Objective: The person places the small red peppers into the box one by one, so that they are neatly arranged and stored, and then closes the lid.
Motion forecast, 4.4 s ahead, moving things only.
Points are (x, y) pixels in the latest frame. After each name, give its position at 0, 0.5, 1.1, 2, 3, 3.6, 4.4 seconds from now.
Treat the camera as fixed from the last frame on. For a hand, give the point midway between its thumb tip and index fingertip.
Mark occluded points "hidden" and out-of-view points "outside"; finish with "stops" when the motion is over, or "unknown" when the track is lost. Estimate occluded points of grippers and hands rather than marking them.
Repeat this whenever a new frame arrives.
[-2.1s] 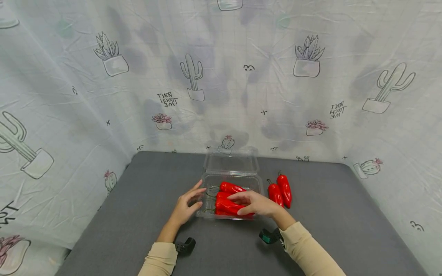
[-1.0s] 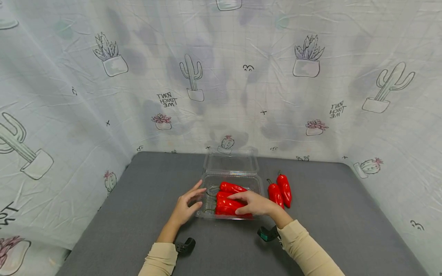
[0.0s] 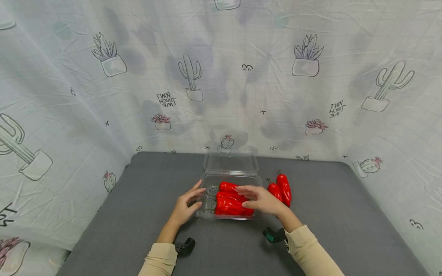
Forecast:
red pepper: (285, 188) (285, 188) (285, 188) (285, 188) (285, 189) (286, 184) (272, 179)
right hand: (238, 198) (255, 186) (284, 180) (287, 187) (288, 188) (289, 184) (276, 179)

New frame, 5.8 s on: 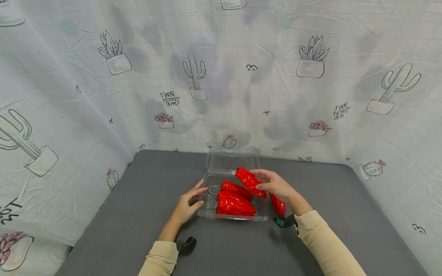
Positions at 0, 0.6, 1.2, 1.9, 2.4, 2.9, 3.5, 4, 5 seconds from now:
red pepper: (250, 182) (239, 188) (237, 192) (236, 198) stops
right hand: (251, 180) (240, 186) (236, 191) (235, 194) (236, 190) (245, 183) (270, 184) (284, 189) (278, 197)

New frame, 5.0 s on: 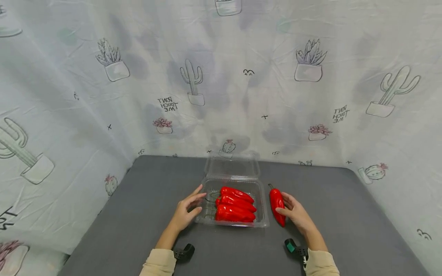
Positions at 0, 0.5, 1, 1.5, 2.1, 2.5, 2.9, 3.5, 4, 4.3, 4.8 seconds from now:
red pepper: (278, 205) (278, 205) (279, 204) (279, 203) (280, 200) (276, 198) (272, 196) (263, 189) (250, 185) (244, 185) (237, 188)
right hand: (278, 202) (277, 203) (279, 202) (279, 201) (280, 199) (277, 197) (273, 195) (263, 188) (249, 184) (243, 183) (235, 186)

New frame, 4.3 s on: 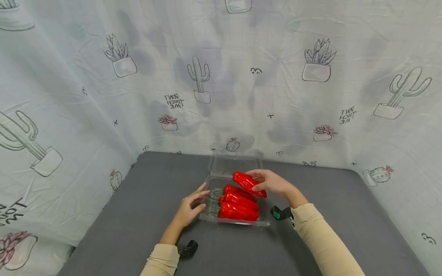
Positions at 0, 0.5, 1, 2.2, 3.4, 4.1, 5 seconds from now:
red pepper: (249, 184) (241, 186) (238, 189) stops
right hand: (247, 182) (239, 185) (236, 187) (237, 186) (260, 167) (260, 168) (262, 164)

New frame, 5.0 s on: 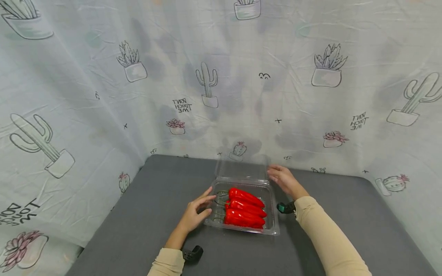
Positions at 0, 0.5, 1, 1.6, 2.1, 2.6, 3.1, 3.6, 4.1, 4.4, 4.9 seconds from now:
clear plastic clamshell box: (242, 192) (243, 189) (243, 188) (243, 188) (243, 190) (243, 195) (243, 201) stops
left hand: (210, 205) (210, 205) (211, 205) (211, 205) (211, 205) (211, 204) (211, 205) (210, 204) (204, 198) (206, 200) (207, 201)
right hand: (269, 169) (271, 165) (273, 164) (272, 167) (273, 174) (275, 185) (279, 195) (277, 201) (276, 208) (273, 214) (271, 215)

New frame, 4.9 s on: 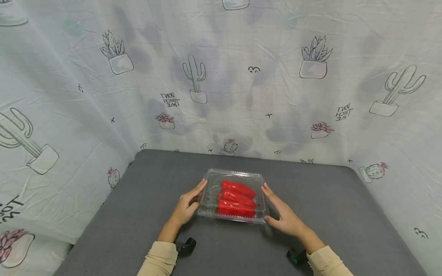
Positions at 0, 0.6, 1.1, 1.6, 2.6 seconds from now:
left hand: (198, 194) (198, 197) (199, 198) (197, 208) (196, 215)
right hand: (261, 205) (262, 203) (265, 204) (264, 218) (263, 221)

